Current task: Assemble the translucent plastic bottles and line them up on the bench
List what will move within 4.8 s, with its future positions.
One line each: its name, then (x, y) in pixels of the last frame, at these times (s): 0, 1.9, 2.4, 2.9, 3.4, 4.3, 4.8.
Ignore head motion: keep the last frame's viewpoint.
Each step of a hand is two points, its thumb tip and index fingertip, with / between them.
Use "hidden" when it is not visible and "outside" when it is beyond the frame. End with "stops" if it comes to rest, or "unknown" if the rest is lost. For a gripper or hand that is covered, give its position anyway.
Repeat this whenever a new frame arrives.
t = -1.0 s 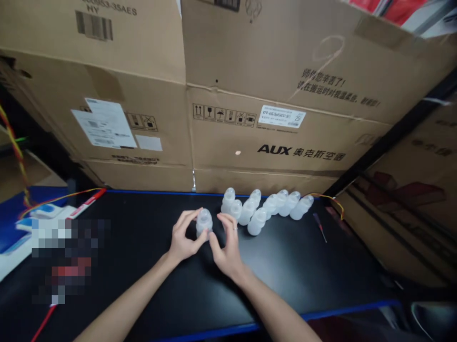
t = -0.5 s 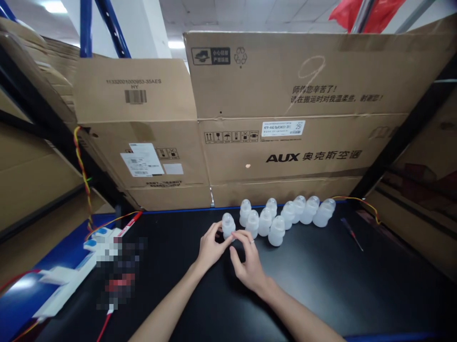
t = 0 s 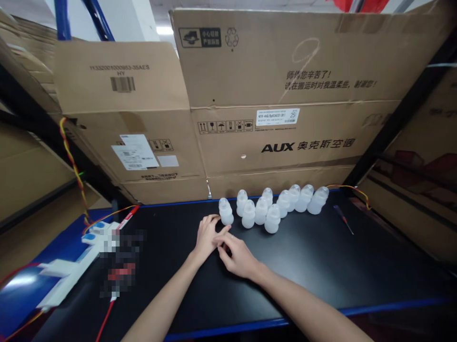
translucent bottle body: (226, 214) (226, 214) (226, 214) (226, 214) (228, 212) (224, 232) (214, 244)
clear dome cap: (224, 203) (224, 203) (224, 203) (224, 203) (226, 200) (237, 229) (232, 235)

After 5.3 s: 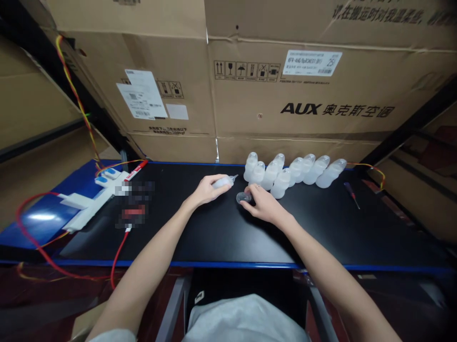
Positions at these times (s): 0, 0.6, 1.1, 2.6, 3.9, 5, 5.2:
translucent bottle body: (221, 183) (232, 195) (231, 193) (183, 167) stops
clear dome cap: (243, 199) hidden hidden hidden (197, 170) stops
translucent screw ring: (230, 181) (242, 195) (242, 194) (222, 184) (212, 179) (209, 172) (209, 172)
clear silicone nipple: (235, 178) hidden hidden (228, 184) (222, 177) (219, 174) (220, 172)
left hand: (231, 186)/(230, 181) (245, 204)/(238, 191) (243, 204)/(237, 191) (211, 177)/(213, 173) (217, 183)/(211, 176) (211, 181)/(215, 178) (211, 181)/(213, 181)
right hand: (242, 202)/(243, 194) (245, 194)/(244, 194) (248, 194)/(242, 193) (226, 186)/(224, 183) (226, 180)/(221, 171) (221, 183)/(217, 178) (220, 183)/(217, 173)

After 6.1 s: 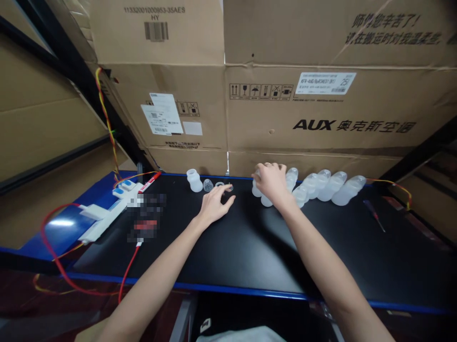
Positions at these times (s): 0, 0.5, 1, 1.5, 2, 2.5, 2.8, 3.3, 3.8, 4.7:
translucent bottle body: (257, 186) (214, 208) (188, 188) (210, 191) (204, 207) (201, 212) (201, 212) (212, 197) (213, 196) (185, 186)
clear dome cap: (258, 174) (235, 171) (213, 201) hidden hidden hidden hidden hidden hidden (212, 197)
translucent screw ring: hidden (222, 195) (185, 174) (221, 183) (217, 190) (201, 193) (197, 191) (219, 184) (232, 172) (226, 193)
clear silicone nipple: hidden hidden (183, 167) hidden hidden hidden hidden hidden (234, 179) (235, 180)
left hand: (234, 198)/(232, 188) (226, 212)/(228, 205) (180, 174)/(194, 176) (221, 193)/(219, 186) (216, 206)/(218, 205) (206, 203)/(215, 212) (206, 193)/(219, 212) (225, 196)/(219, 190) (221, 192)/(214, 188) (210, 190)/(206, 178)
right hand: (255, 175)/(256, 172) (243, 165)/(239, 162) (211, 203)/(208, 195) (215, 182)/(219, 185) (221, 189)/(211, 192) (223, 190)/(208, 198) (219, 189)/(207, 197) (218, 189)/(226, 191) (236, 177)/(227, 179) (231, 191)/(225, 192)

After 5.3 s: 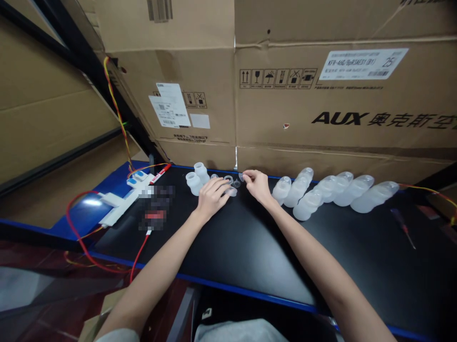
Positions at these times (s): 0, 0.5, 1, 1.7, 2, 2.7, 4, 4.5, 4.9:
translucent bottle body: (281, 192) (281, 192) (281, 192) (281, 192) (281, 192) (281, 192) (190, 184) (212, 187) (228, 198)
clear dome cap: (286, 182) (286, 182) (286, 182) (286, 182) (286, 182) hidden (226, 198) hidden hidden
translucent screw ring: (231, 192) (233, 200) (233, 200) (225, 188) hidden hidden (223, 187) stops
translucent screw ring: hidden hidden hidden hidden hidden hidden (183, 168) (216, 181) (234, 194)
clear silicone nipple: (242, 177) (242, 189) (240, 190) (238, 189) stops
clear silicone nipple: hidden hidden hidden hidden hidden hidden (179, 159) (220, 174) (226, 179)
left hand: (229, 189)/(230, 188) (232, 202)/(234, 192) (220, 197)/(225, 193) (234, 199)/(233, 188) (233, 198)/(231, 187) (242, 201)/(244, 197) (177, 169)/(195, 171) (222, 187)/(217, 184) (238, 200)/(230, 191)
right hand: (242, 176)/(240, 176) (242, 189)/(241, 187) (240, 191)/(241, 190) (239, 189)/(237, 184) (238, 188)/(234, 187) (279, 181)/(278, 173) (225, 200)/(221, 187) (224, 179)/(226, 180) (234, 191)/(232, 194)

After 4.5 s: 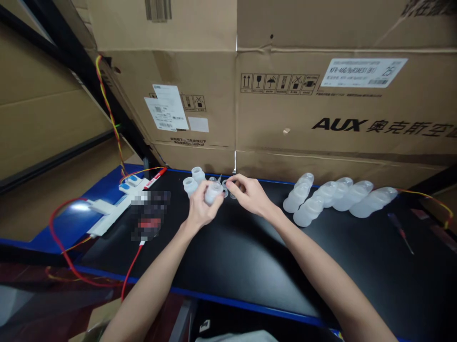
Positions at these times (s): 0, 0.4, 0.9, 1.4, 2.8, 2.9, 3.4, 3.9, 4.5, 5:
translucent bottle body: (212, 194) (228, 205) (221, 216) (214, 205) (193, 190) (184, 190) (182, 197) stops
translucent screw ring: (216, 187) (235, 201) (231, 201) (215, 192) (188, 180) (176, 180) (167, 181) (174, 183) (221, 196) (224, 202)
clear silicone nipple: (220, 180) (226, 185) (235, 194) (241, 181) (234, 200) stops
left hand: (222, 194)/(217, 190) (239, 207)/(230, 197) (229, 200)/(234, 202) (221, 199)/(223, 195) (197, 185)/(191, 178) (184, 182)/(179, 176) (179, 186)/(166, 175) (183, 190)/(174, 180) (220, 199)/(218, 190) (206, 201)/(210, 194)
right hand: (225, 185)/(226, 186) (235, 197)/(233, 201) (237, 196)/(232, 197) (240, 185)/(243, 177) (233, 200)/(236, 194) (234, 197)/(237, 193) (238, 196)/(237, 192) (238, 195)/(237, 192) (223, 202)/(224, 196) (223, 206)/(223, 205)

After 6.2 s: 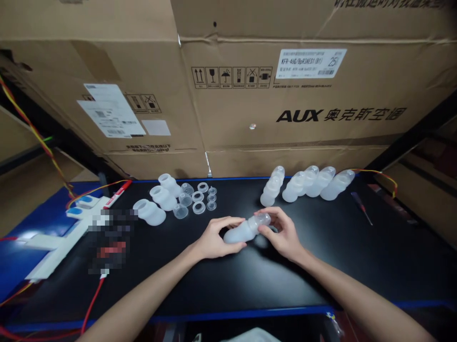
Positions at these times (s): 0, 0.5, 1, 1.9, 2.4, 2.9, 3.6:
translucent bottle body: (240, 233) (224, 236) (220, 254) (232, 210) stops
clear cap with ring and nipple: (261, 221) (250, 231) (251, 226) (253, 218) (249, 239) (247, 245) (247, 248)
left hand: (243, 245)/(245, 222) (226, 230)/(238, 238) (222, 237)/(230, 257) (232, 225)/(224, 211) (240, 249)/(243, 253) (238, 255)/(234, 259) (241, 243)/(235, 256)
right hand: (257, 227)/(259, 215) (262, 238)/(258, 242) unknown

